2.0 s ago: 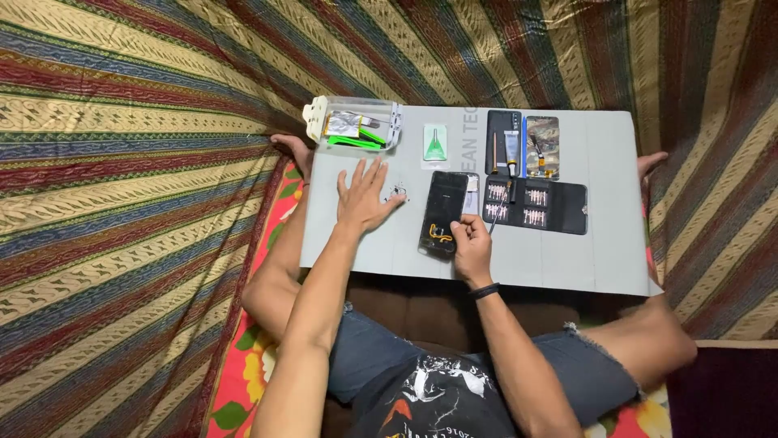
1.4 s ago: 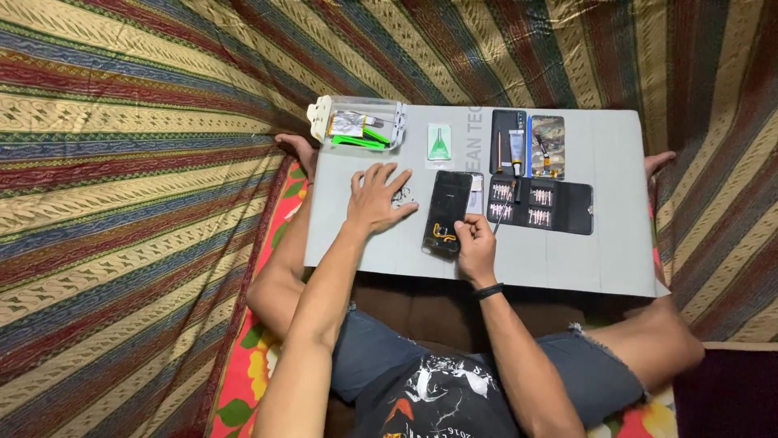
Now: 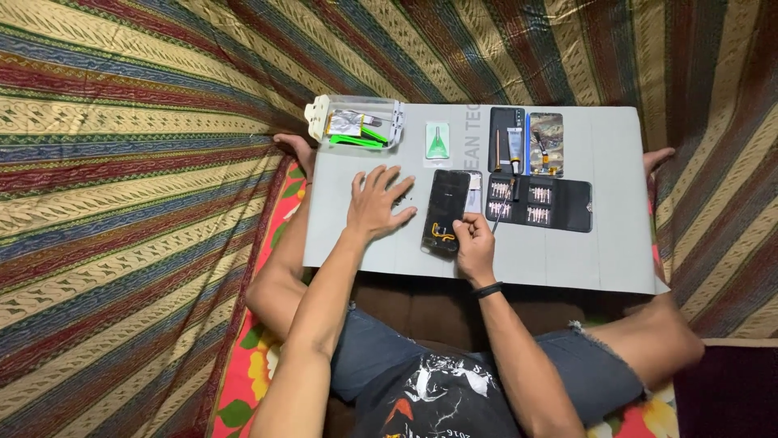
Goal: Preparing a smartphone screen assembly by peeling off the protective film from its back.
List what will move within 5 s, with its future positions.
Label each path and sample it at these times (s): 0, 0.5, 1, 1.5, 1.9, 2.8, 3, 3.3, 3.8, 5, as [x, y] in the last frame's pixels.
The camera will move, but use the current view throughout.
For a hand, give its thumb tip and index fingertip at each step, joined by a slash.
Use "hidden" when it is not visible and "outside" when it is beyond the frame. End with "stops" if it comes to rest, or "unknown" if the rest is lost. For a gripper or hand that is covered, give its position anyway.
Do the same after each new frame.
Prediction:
left hand: [414, 211]/[411, 182] [411, 195]/[394, 165] [411, 188]/[388, 161] [398, 180]/[385, 162] [387, 173]/[380, 182] [398, 190]/[379, 165] [389, 184]/[377, 187] [387, 185]/[381, 188] [390, 186]/[385, 187] [427, 170]/[428, 174]

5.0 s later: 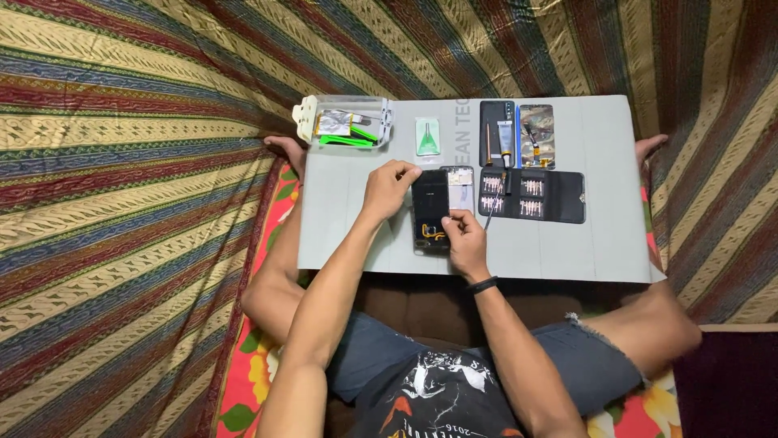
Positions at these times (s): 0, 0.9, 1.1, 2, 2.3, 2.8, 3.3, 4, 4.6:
black phone panel with orange flex cable: [432, 211] [432, 211] [432, 211] [461, 231] [460, 230] [457, 228] [448, 226] stops
left hand: [417, 168]/[419, 172] [416, 178]/[413, 175] [415, 176]/[413, 176] [445, 187]/[449, 184] [441, 181]/[446, 176] [444, 186]/[445, 183] [445, 180]/[446, 176] [426, 168]/[418, 168] [422, 177]/[425, 168]
right hand: [448, 219]/[447, 214] [448, 219]/[447, 216] [449, 219]/[447, 216] [463, 198]/[463, 208] [465, 196]/[464, 206] [463, 199]/[464, 210] [457, 194]/[457, 209] stops

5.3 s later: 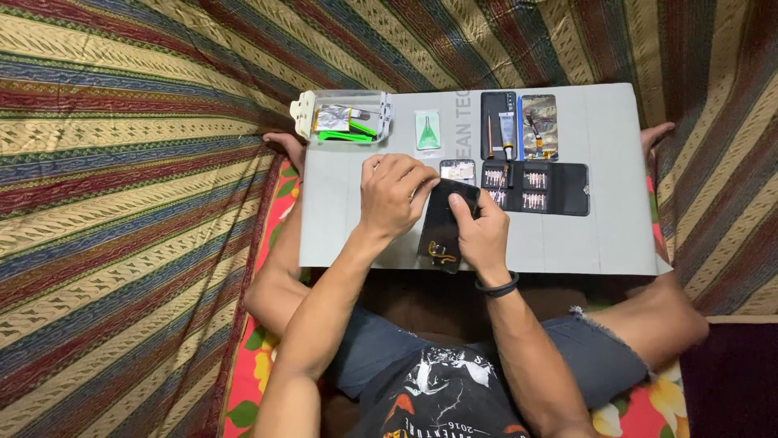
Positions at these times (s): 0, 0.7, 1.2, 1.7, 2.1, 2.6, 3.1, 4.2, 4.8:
black phone panel with orange flex cable: [449, 225] [446, 228] [446, 228] [448, 228] [450, 228] [453, 227] [446, 228] [434, 219] [443, 237]
left hand: [435, 178]/[434, 178] [435, 176]/[435, 180] [433, 177]/[433, 181] [428, 175]/[429, 182] [411, 169]/[415, 176] [391, 171]/[389, 182] [431, 182]/[435, 174] [439, 190]/[437, 189] [447, 191]/[443, 191]
right hand: [455, 194]/[457, 205] [456, 189]/[454, 203] [459, 189]/[457, 203] [458, 190]/[454, 201] [462, 189]/[460, 199] [463, 193]/[462, 203] [456, 192]/[456, 204] [447, 202]/[443, 195] [455, 190]/[452, 202]

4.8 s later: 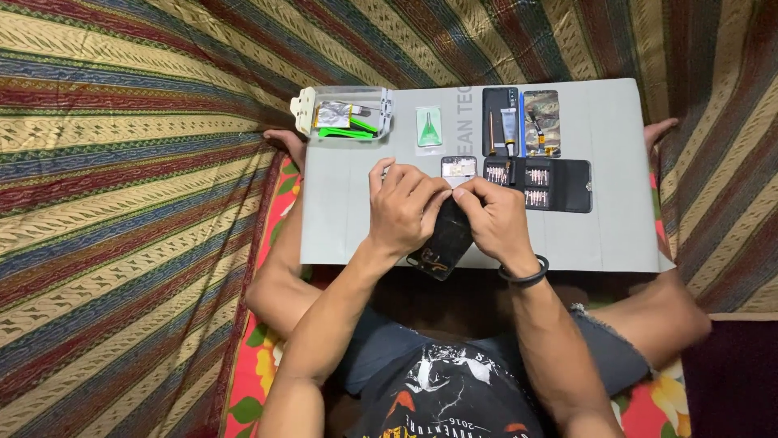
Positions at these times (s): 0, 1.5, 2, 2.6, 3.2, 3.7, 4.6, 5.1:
left hand: [448, 187]/[444, 188] [428, 192]/[426, 190] [384, 170]/[382, 182] [389, 175]/[379, 178] [451, 202]/[446, 194] [444, 191]/[448, 190] [449, 197]/[447, 191] [443, 191]/[447, 188]
right hand: [456, 187]/[453, 199] [470, 178]/[465, 193] [467, 179]/[461, 193] [464, 184]/[459, 196] [463, 186]/[463, 207] [459, 187]/[461, 208] stops

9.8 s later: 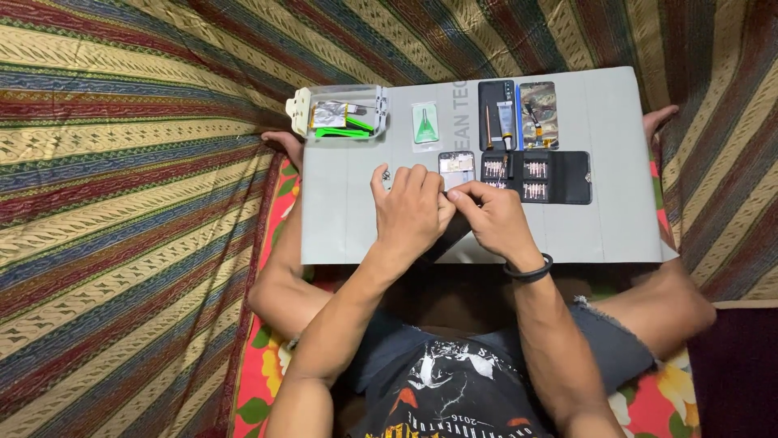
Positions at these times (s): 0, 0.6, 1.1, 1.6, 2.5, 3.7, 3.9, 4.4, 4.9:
black phone panel with orange flex cable: [439, 227] [439, 224] [436, 224] [428, 220] [423, 211] [428, 220] stops

